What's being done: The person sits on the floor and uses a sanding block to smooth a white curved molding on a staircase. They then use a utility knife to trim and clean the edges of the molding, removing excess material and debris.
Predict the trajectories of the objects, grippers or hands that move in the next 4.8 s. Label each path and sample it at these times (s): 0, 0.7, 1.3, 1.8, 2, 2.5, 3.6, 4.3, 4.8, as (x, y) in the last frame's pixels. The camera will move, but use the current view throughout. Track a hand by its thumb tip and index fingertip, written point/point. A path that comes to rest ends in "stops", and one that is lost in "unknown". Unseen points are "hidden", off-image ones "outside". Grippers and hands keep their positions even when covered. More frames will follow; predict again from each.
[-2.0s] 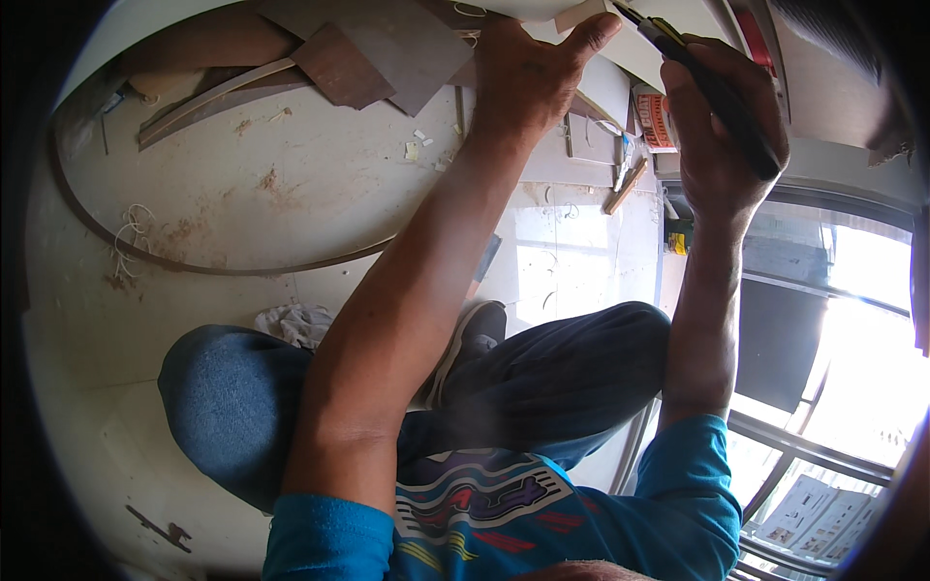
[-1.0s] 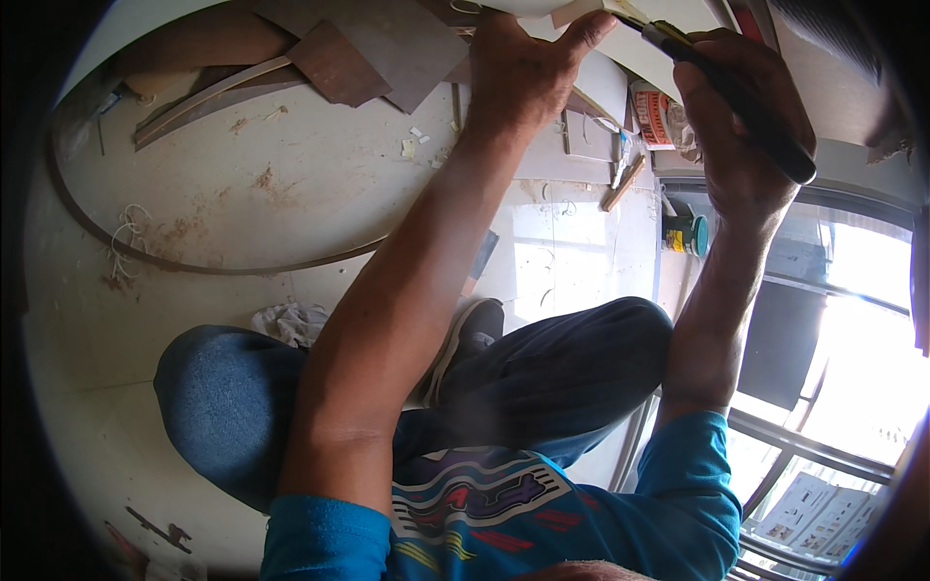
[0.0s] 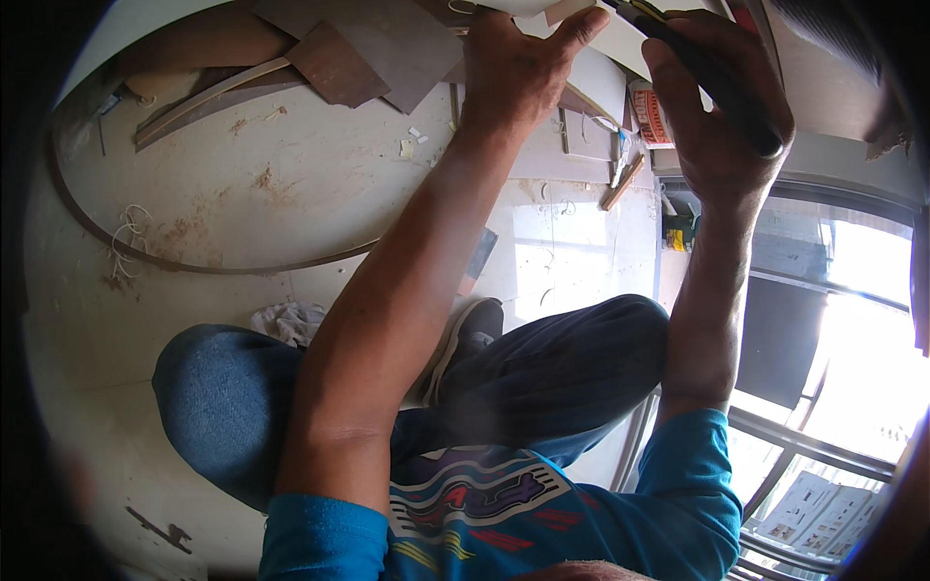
black and yellow utility knife: (699, 67) (707, 78) (724, 82) (704, 74) (702, 75) (718, 80) (766, 147) (755, 167) (715, 151)
left hand: (607, 6)/outside (607, 13)/outside (611, 6)/outside (609, 8)/outside (612, 7)/outside (609, 6)/outside outside/(546, 2) (553, 47)/(535, 33) outside
right hand: (661, 59)/(676, 31) (667, 65)/(685, 40) (680, 67)/(699, 32) (658, 64)/(682, 39) (658, 63)/(683, 38) (669, 66)/(689, 44) (732, 132)/(760, 107) (736, 155)/(747, 140) (715, 143)/(714, 137)

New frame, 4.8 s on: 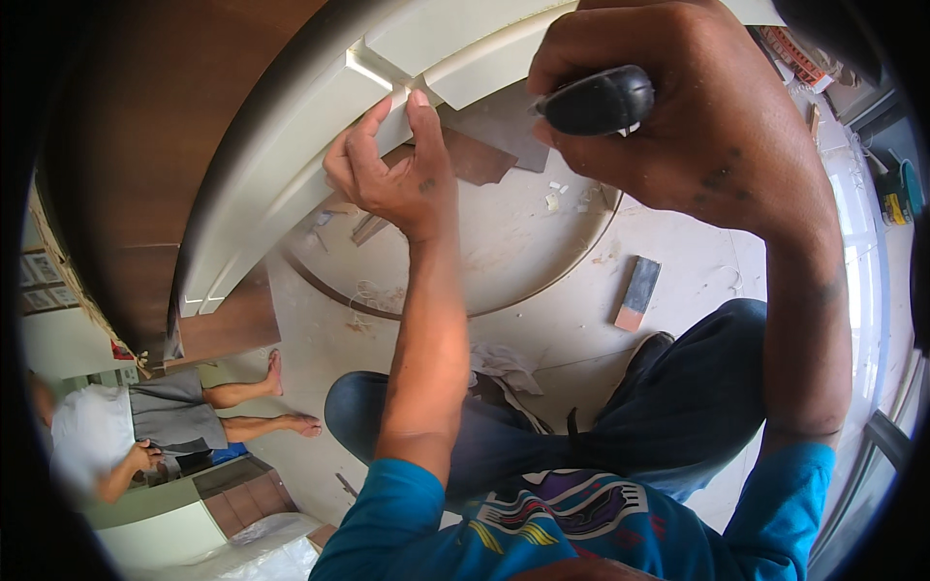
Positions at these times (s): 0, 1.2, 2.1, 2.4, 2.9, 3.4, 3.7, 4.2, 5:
black and yellow utility knife: (589, 103) (502, 137) (506, 134) (511, 131) (533, 124) (512, 136) (525, 126) (543, 118) (526, 124)
left hand: (418, 105)/(397, 103) (390, 102)/(404, 121) (413, 101)/(412, 116) stops
right hand: (562, 101)/(569, 90) (476, 148)/(481, 98) (478, 149)/(485, 104) (487, 148)/(490, 104) (505, 140)/(506, 100) (486, 150)/(495, 106) (497, 138)/(498, 101) (512, 135)/(511, 96) (500, 135)/(498, 99)

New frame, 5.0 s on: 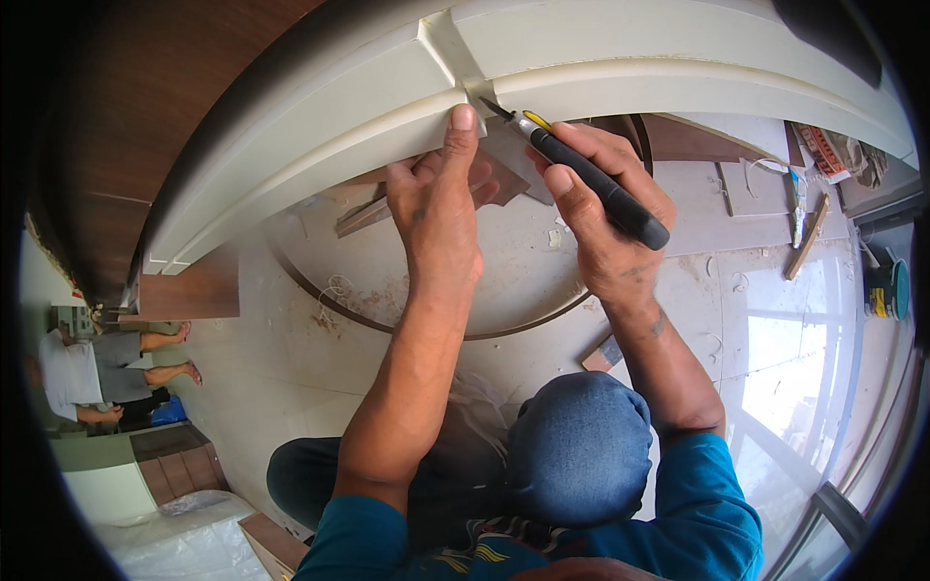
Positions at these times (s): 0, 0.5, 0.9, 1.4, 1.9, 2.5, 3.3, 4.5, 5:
black and yellow utility knife: (584, 171) (581, 175) (573, 180) (602, 179) (580, 168) (590, 160) (596, 187) (671, 258) (667, 259)
left hand: (464, 110)/(446, 123) (463, 107)/(454, 119) (465, 110)/(442, 124) (463, 106)/(457, 118) (466, 111)/(444, 123) (466, 111)/(447, 127) (458, 115)/(451, 127) (447, 105)/(443, 128) (432, 141)/(385, 143)
right hand: (554, 177)/(559, 134) (544, 181)/(557, 133) (534, 184)/(552, 140) (570, 181)/(573, 141) (549, 176)/(557, 131) (556, 169)/(560, 124) (569, 188)/(571, 142) (664, 256)/(653, 232) (671, 256)/(653, 238)

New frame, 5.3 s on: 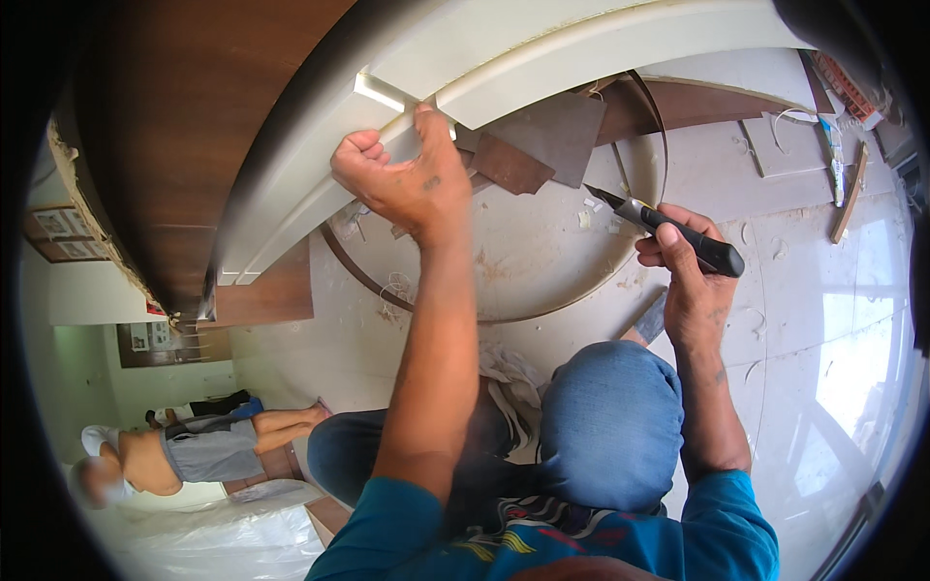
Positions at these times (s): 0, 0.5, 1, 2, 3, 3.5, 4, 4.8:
black and yellow utility knife: (671, 231) (702, 239) (746, 230) (714, 129) (794, 109) (532, 165) (495, 176) (546, 202)
left hand: (422, 109)/(377, 135) (389, 161)/(379, 161) (465, 122)/(446, 106) (506, 125)/(479, 96) (502, 99)/(482, 72) (475, 121)/(499, 107) (455, 122)/(510, 97) (487, 150)/(521, 127)
right hand: (664, 225)/(662, 209) (709, 230)/(697, 220) (754, 237)/(761, 203) (698, 183)/(785, 35) (859, 169)/(843, 76) (539, 215)/(546, 127) (507, 201)/(481, 148) (536, 222)/(559, 211)

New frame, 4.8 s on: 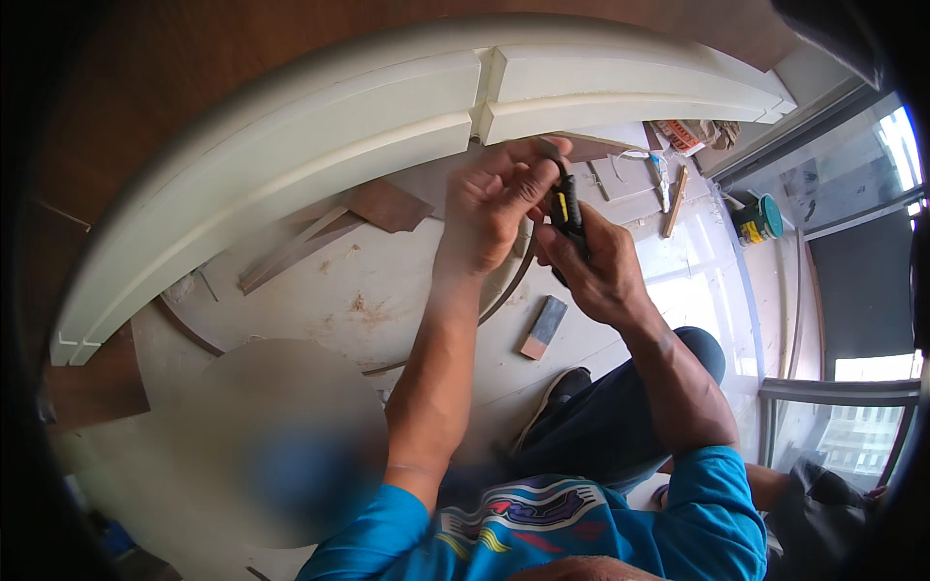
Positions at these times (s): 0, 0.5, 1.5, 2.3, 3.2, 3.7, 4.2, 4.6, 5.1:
black and yellow utility knife: (565, 211) (535, 177) (535, 166) (537, 164) (534, 163) (532, 162) (527, 158) (526, 169) (524, 168)
left hand: (549, 162)/(555, 151) (493, 143)/(464, 154) (533, 139)/(475, 121) (533, 140)/(473, 126) (525, 137)/(474, 116) (528, 135)/(477, 110) (526, 131)/(494, 107) (527, 140)/(485, 111) (524, 144)/(488, 118)
right hand: (544, 230)/(543, 223) (518, 192)/(526, 179) (520, 182)/(531, 170) (528, 184)/(530, 170) (516, 182)/(527, 175) (516, 177)/(524, 179) (507, 175)/(518, 166) (511, 180)/(517, 181) (504, 180)/(515, 176)

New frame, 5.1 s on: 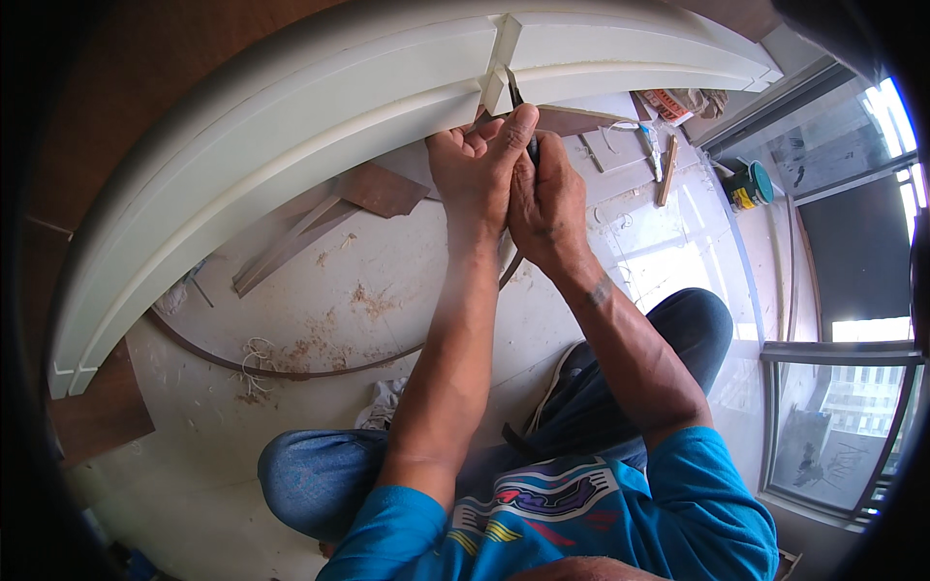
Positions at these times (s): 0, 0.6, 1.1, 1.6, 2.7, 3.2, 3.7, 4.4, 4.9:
black and yellow utility knife: (529, 138) (526, 133) (524, 132) (520, 129) (661, 152) (662, 154) (649, 155) stops
left hand: (530, 113)/(487, 90) (527, 108)/(486, 87) (524, 106)/(493, 94) (512, 98)/(504, 118) (553, 116)/(496, 82) (546, 102)/(475, 76) (548, 105)/(509, 80) (477, 85)/(489, 63) (524, 90)/(490, 80)
right hand: (510, 151)/(518, 148) (503, 146)/(516, 138) (501, 142)/(516, 138) (498, 140)/(510, 138) (665, 154)/(630, 139) (664, 155)/(633, 142) (650, 152)/(622, 144) (641, 155)/(623, 139) (634, 151)/(620, 145)

